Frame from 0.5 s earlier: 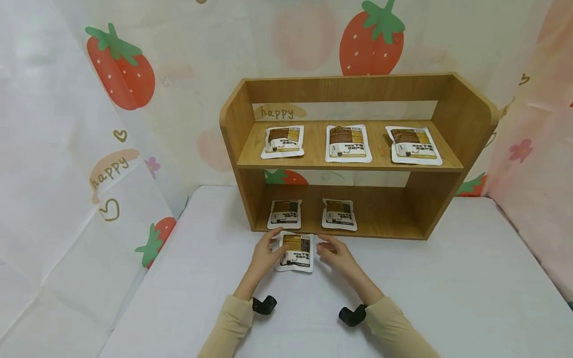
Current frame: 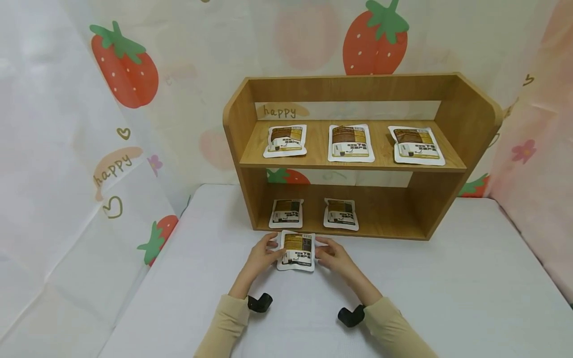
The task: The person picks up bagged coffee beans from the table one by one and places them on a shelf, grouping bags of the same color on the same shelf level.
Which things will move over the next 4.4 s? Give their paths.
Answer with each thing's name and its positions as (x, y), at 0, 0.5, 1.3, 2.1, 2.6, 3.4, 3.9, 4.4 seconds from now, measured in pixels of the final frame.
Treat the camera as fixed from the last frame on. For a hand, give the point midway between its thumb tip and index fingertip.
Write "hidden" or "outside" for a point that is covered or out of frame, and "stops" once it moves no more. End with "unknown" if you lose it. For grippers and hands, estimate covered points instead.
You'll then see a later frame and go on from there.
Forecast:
white and brown coffee bean bag: (296, 251) (299, 252) (308, 247) (326, 235) (341, 235) (361, 237) (371, 239) (384, 239)
left hand: (279, 238) (284, 243) (293, 241) (310, 231) (324, 232) (341, 234) (351, 235) (362, 237)
right hand: (311, 240) (308, 246) (316, 243) (333, 231) (347, 232) (365, 234) (376, 236) (388, 237)

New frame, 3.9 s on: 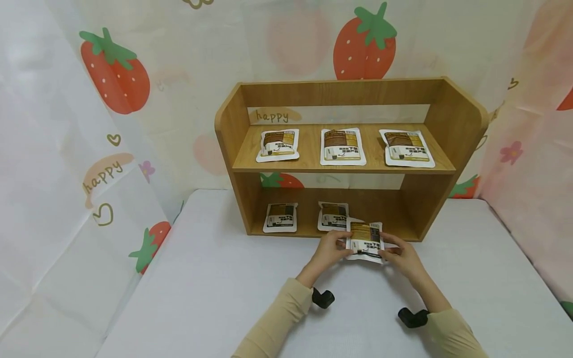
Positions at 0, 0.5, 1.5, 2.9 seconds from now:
white and brown coffee bean bag: (365, 242) (378, 241) (388, 228) (387, 220)
left hand: (345, 238) (356, 240) (367, 231) (375, 227)
right hand: (370, 238) (382, 239) (392, 234) (388, 224)

